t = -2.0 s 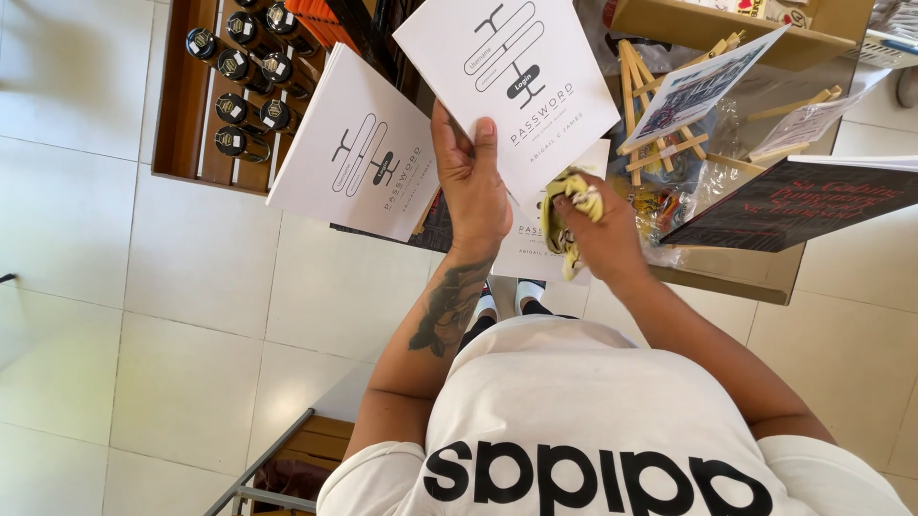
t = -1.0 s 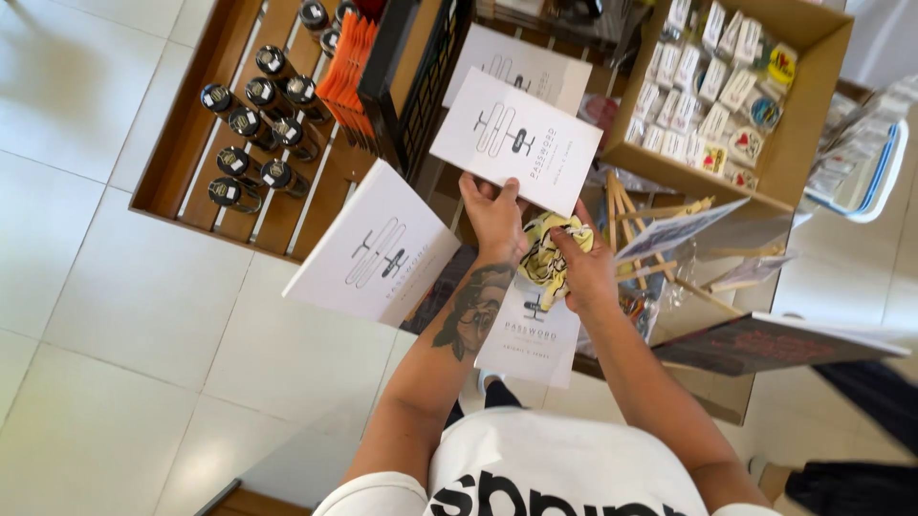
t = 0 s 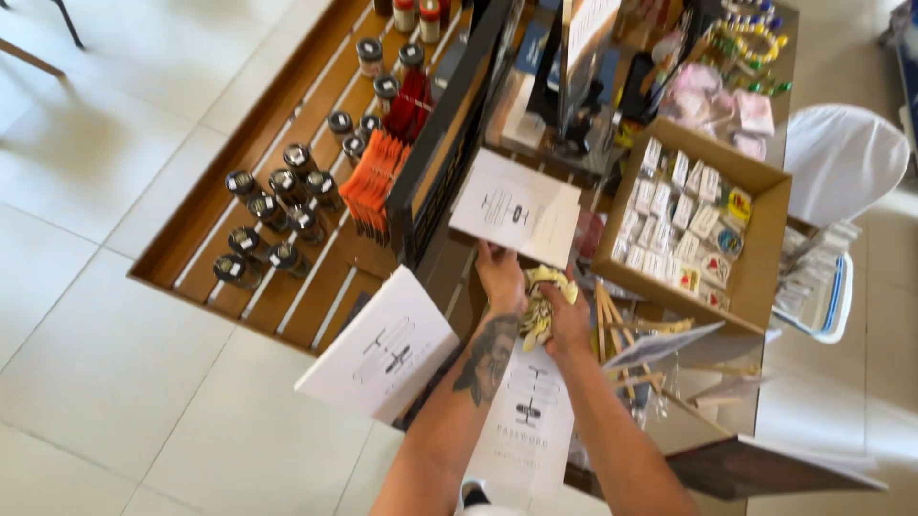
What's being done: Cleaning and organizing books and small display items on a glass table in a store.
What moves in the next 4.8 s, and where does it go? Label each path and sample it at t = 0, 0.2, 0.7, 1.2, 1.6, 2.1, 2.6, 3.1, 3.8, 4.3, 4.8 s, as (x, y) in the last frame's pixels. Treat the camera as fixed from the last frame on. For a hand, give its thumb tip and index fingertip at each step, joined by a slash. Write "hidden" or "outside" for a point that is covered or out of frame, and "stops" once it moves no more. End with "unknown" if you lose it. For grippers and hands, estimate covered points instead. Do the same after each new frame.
white Password book: (515, 215) (510, 210) (523, 199) (526, 196) (528, 190) (527, 196) (528, 199) (539, 184) stops
yellow patterned cloth: (544, 301) (539, 297) (543, 289) (542, 283) (540, 278) (528, 284) (529, 284) (550, 284) (544, 387) (545, 395) (536, 391)
left hand: (512, 241)/(480, 231) (512, 245)/(472, 236) (517, 240)/(477, 228) (518, 241)/(483, 232) (507, 231)/(470, 219) (478, 225)/(456, 206) (485, 231)/(458, 214) (513, 234)/(493, 208) (515, 420)/(512, 379) (519, 412)/(504, 369) (521, 399)/(518, 366)
right hand: (543, 285)/(568, 268) (540, 282)/(566, 267) (548, 273)/(569, 260) (544, 270)/(566, 259) (547, 262)/(573, 253) (540, 267)/(568, 256) (540, 268)/(568, 257) (550, 274)/(570, 257) (540, 431)/(544, 399) (540, 430)/(544, 409) (531, 433)/(533, 408)

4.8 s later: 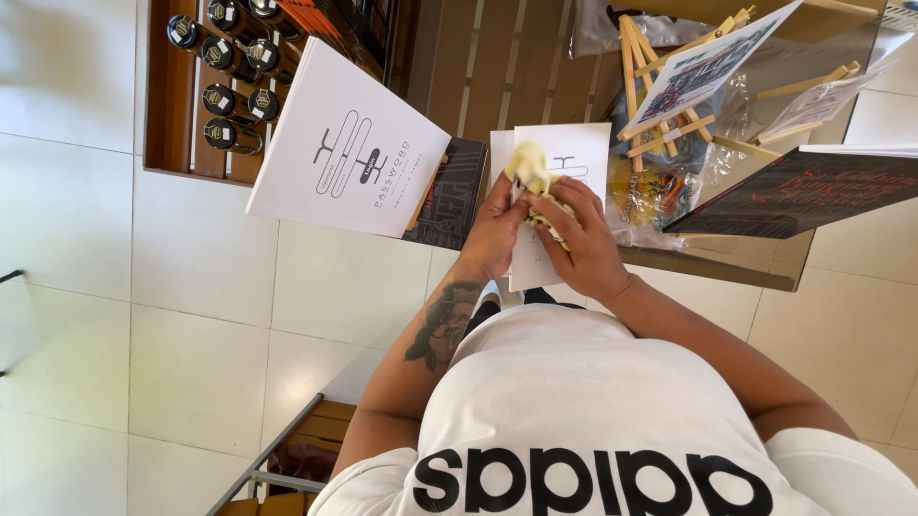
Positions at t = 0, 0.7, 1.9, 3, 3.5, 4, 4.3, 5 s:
white Password book: (559, 204) (537, 143) (512, 111) outside outside outside outside outside
yellow patterned cloth: (532, 179) (521, 151) (561, 260) (541, 137) (539, 83) (530, 40) (530, 33) (525, 31)
left hand: (525, 196)/(518, 160) (490, 165)/(476, 118) (472, 141)/(432, 98) (486, 45)/(439, 28) outside/(444, 8) outside outside outside
right hand: (535, 227)/(531, 198) (519, 203)/(515, 167) (568, 233)/(560, 213) (562, 89)/(562, 90) (567, 29)/(567, 31) outside outside outside

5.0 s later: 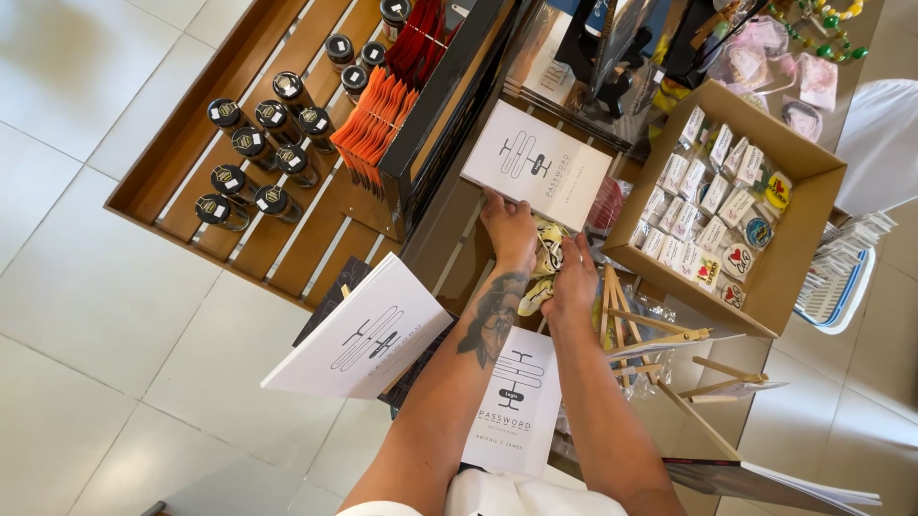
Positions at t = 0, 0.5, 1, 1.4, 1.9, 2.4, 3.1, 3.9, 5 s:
white Password book: (535, 165) (540, 163) (566, 143) stops
white Password book: (514, 400) (514, 400) (514, 400) (543, 408) (538, 411) (532, 416) (545, 427) (554, 386) (577, 365)
yellow patterned cloth: (544, 268) (543, 265) (568, 323) (538, 392) (537, 426) (567, 393) (556, 368) (533, 428) (574, 495)
left hand: (522, 204)/(486, 190) (522, 209)/(487, 191) (560, 282)/(566, 259) (519, 425)/(523, 393) (516, 436)/(517, 400) (520, 442)/(520, 390) (511, 435)/(519, 371) (508, 398)/(504, 350) (507, 354)/(504, 324)
right hand: (572, 236)/(587, 234) (571, 234)/(590, 231) (584, 300)/(581, 295) (536, 439)/(532, 411) (530, 475)/(529, 443) (557, 432)/(571, 405) (556, 410)/(556, 385) (524, 471)/(530, 445) (589, 467)/(590, 441)

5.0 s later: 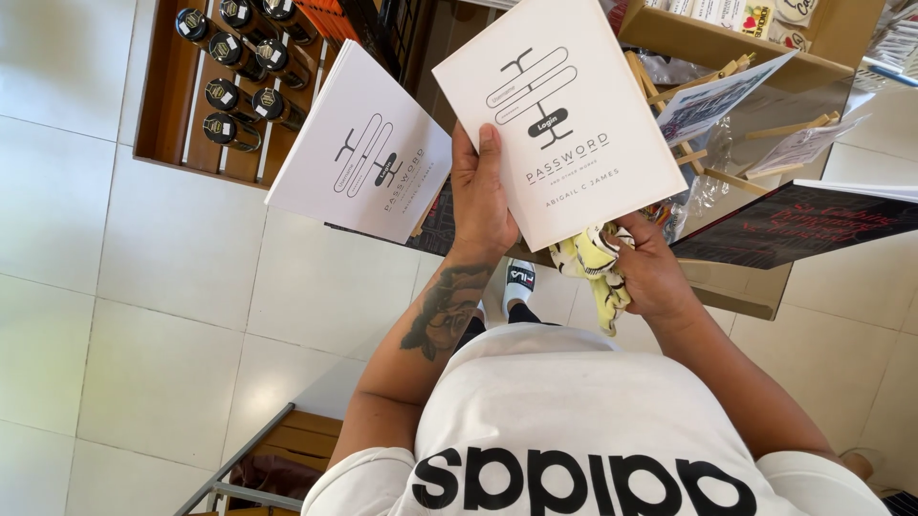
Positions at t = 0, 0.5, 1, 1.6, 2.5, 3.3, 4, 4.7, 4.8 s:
white Password book: (559, 115) (572, 69) (533, 3) outside outside outside outside stops
yellow patterned cloth: (594, 265) (588, 185) (536, 111) (526, 70) (524, 48) outside (477, 2) (537, 35) (538, 53)
left hand: (484, 130)/(476, 106) (504, 117)/(499, 96) (492, 33)/(478, 25) (495, 3)/(466, 3) outside outside (531, 20)/(502, 8) (580, 65)/(552, 53) (583, 86)/(551, 71)
right hand: (603, 234)/(601, 211) (598, 153)/(591, 120) (552, 88)/(557, 41) (542, 44)/outside (554, 2)/outside outside (499, 52)/(497, 8) (533, 108)/(530, 65) (537, 129)/(533, 86)

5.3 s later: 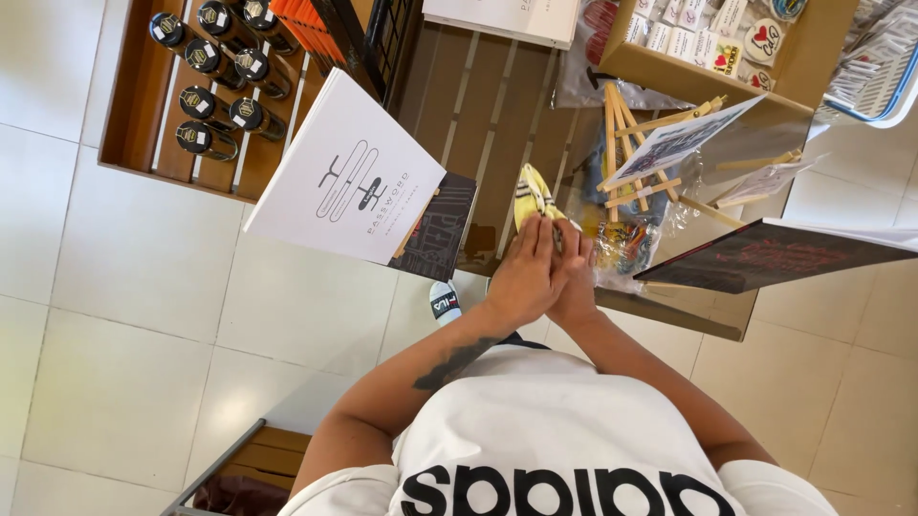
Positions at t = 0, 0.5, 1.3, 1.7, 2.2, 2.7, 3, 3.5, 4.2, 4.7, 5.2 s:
white Password book with wooden easel: (346, 176) (346, 176) (346, 176) (346, 176) (381, 138) (394, 134) (395, 131) (389, 142) (466, 112) (535, 24) outside
yellow patterned cloth: (534, 201) (514, 202) (514, 202) (490, 242) (474, 232) (477, 235) (474, 232) (472, 233) (515, 222) (545, 157) (532, 94)
left hand: (581, 262)/(547, 218) (570, 258)/(542, 215) (485, 269)/(483, 250) (407, 266)/(390, 263) (336, 207)/(312, 182) (369, 180)/(340, 143) (371, 163)/(339, 124) (365, 153)/(347, 128) (415, 127)/(413, 108) (468, 45)/(466, 24) outside
right hand: (535, 272)/(537, 226) (527, 269)/(530, 225) (521, 210)/(514, 194) (468, 208)/(461, 186) (452, 199)/(441, 185) (460, 201)/(438, 190) (458, 200)/(437, 188) (459, 196)/(438, 187) (515, 187)/(500, 170) (555, 117)/(545, 98) (546, 46)/(531, 32)

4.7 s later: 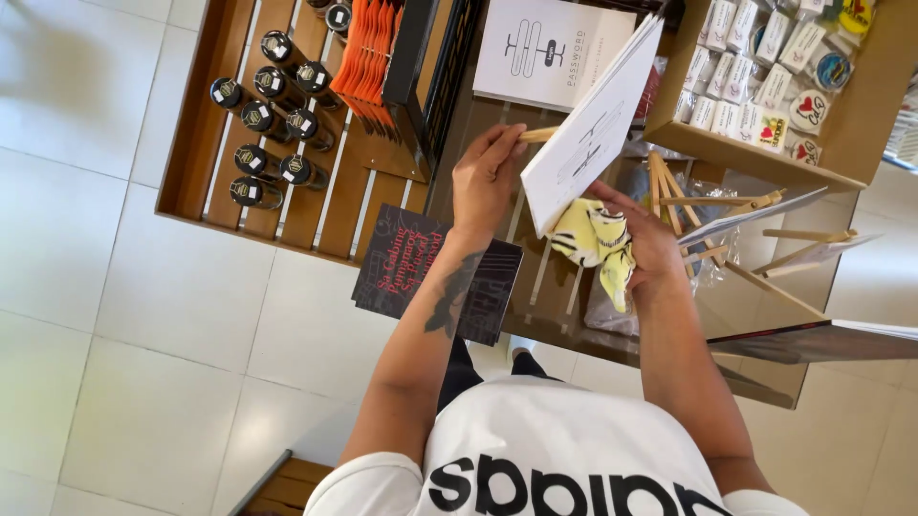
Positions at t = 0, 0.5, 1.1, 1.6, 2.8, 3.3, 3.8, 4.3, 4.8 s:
white Password book with wooden easel: (591, 126) (579, 39) outside outside outside stops
yellow patterned cloth: (595, 244) (582, 181) (597, 128) (606, 108) (548, 151) (559, 141) (571, 140) (567, 144) (562, 138)
left hand: (524, 147)/(524, 129) (512, 68)/(515, 48) (519, 32)/(519, 11) (523, 18)/(522, 2) (520, 21)/outside (521, 24)/outside (484, 76)/(463, 22) (486, 78)/(471, 25) (502, 87)/(490, 48)
right hand: (607, 209)/(595, 185) (598, 140)/(581, 118) (613, 95)/(592, 79) (627, 76)/(602, 69) (570, 131)/(560, 113) (583, 122)/(584, 98) (607, 114)/(618, 94) (603, 120)/(616, 99) (593, 130)/(596, 118)

